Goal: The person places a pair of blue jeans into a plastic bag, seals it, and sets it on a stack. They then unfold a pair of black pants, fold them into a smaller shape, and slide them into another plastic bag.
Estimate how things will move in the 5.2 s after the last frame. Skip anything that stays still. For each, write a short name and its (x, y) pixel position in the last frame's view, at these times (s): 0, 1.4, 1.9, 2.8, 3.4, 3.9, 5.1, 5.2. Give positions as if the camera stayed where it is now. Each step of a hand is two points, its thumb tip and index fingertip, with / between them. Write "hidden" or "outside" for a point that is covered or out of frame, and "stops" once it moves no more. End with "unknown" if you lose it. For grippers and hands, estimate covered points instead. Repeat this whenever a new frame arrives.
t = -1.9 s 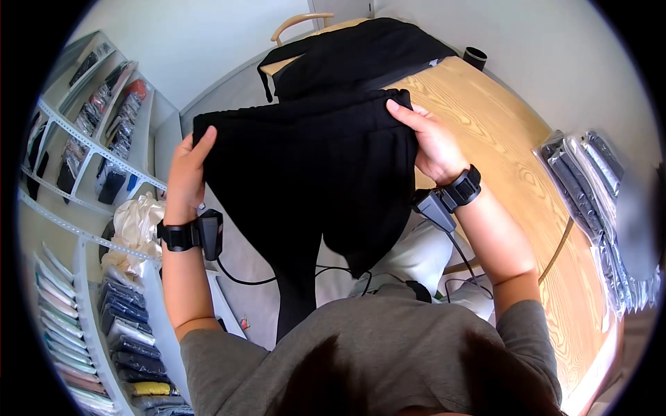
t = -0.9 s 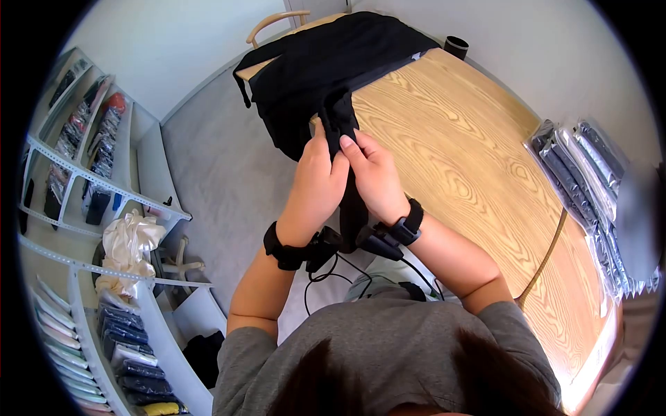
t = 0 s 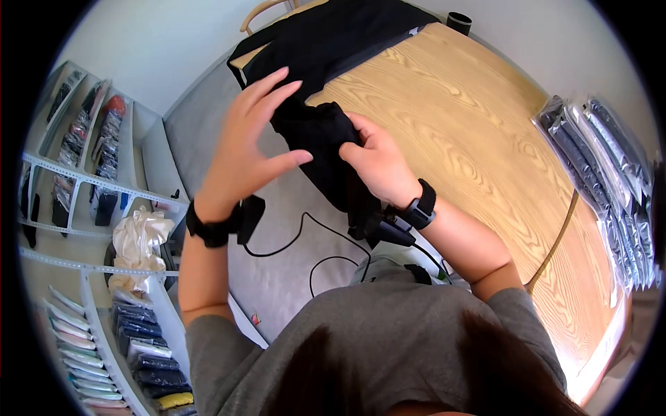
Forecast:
black pants: (325, 151) (285, 143) (265, 133) (260, 132) (231, 152) (231, 176) (540, 239) (543, 243)
left hand: (301, 145)/(295, 84) (228, 64)/(211, 44) (187, 56)/(172, 34) (105, 54)/(103, 25) unknown
right hand: (339, 147)/(324, 121) (326, 244)/(334, 232) (352, 193)/(354, 188) (363, 195)/(369, 186) (357, 211)/(354, 200) (355, 198)/(360, 199) (603, 299)/(609, 296) (604, 305)/(604, 312)

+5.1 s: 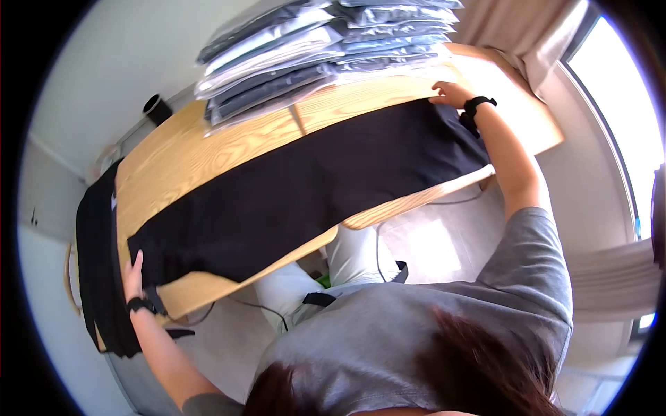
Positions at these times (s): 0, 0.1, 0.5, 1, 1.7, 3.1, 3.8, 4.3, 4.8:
black pants: (302, 187) (307, 186) (319, 185) (323, 177) (328, 177) (340, 165) (388, 149) (376, 136) (371, 138)
left hand: (138, 249)/(133, 254) (139, 254)/(136, 256) (141, 259)/(136, 259) (141, 258)/(129, 252) (192, 193)/(191, 187) (184, 193)/(181, 194) (374, 137)/(375, 110) (452, 120)/(443, 106) (448, 103)/(450, 85)
right hand: (430, 98)/(433, 87) (439, 97)/(449, 96) (451, 127)/(462, 130) (469, 124)/(473, 120) (453, 106)/(454, 98) (475, 126)/(480, 125) (461, 124)/(468, 123) (474, 121)/(473, 116) (473, 125)/(469, 122)

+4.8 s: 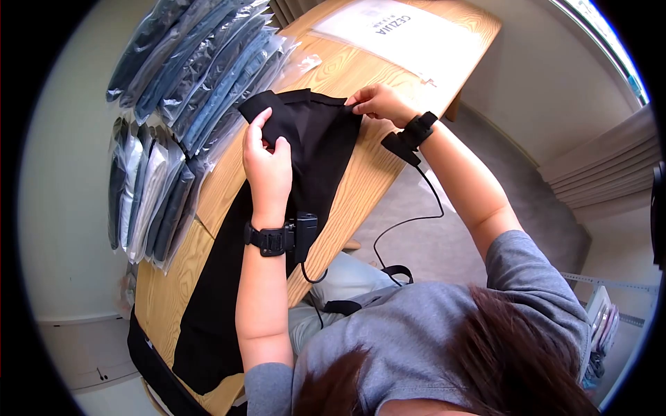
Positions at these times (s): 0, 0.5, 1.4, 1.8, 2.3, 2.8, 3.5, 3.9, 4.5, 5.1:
black pants: (237, 241) (238, 242) (235, 240) (277, 236) (286, 219) (285, 182) (279, 222) (285, 227) (287, 218) (278, 221)
left hand: (282, 137)/(272, 112) (284, 136)/(271, 103) (338, 170)/(348, 146) (294, 112)/(292, 100) (305, 98)/(305, 90) (108, 217)/(112, 182) (292, 84)/(299, 85) (307, 94)/(306, 93) (309, 79)/(316, 81) (326, 118)/(345, 99)
right hand: (354, 108)/(350, 106) (364, 115)/(357, 104) (362, 90)/(371, 103) (375, 131)/(374, 116) (344, 162)/(331, 152) (371, 249)/(344, 253) (374, 115)/(369, 104) (378, 113)/(375, 100) (371, 116)/(364, 102) (359, 130)/(346, 114)

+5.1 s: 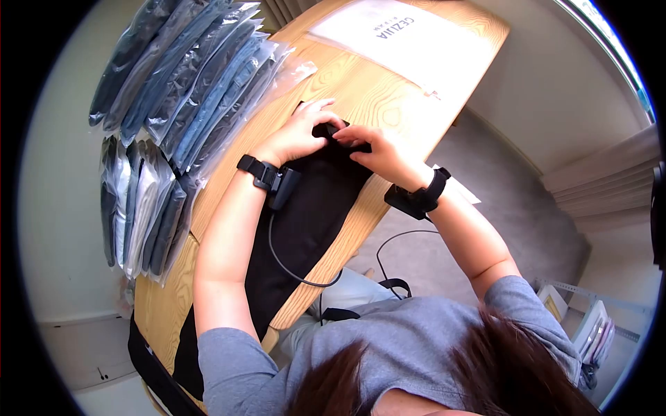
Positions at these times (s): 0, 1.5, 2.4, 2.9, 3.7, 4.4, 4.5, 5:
black pants: (271, 250) (257, 249) (226, 324) (224, 320) (213, 349) (211, 353) (212, 351) (217, 347)
left hand: (320, 137)/(340, 116) (202, 334)/(183, 308) (222, 395)/(207, 381) (197, 371)/(182, 363) (242, 375)/(220, 367) (239, 392)/(222, 379) (240, 386)/(221, 373) (226, 386)/(221, 380)
right hand: (355, 153)/(341, 135) (381, 154)/(377, 148) (390, 148)/(382, 141) (322, 214)/(317, 190) (248, 366)/(232, 363) (241, 363)/(230, 363) (240, 364)/(230, 363) (254, 331)/(236, 329)

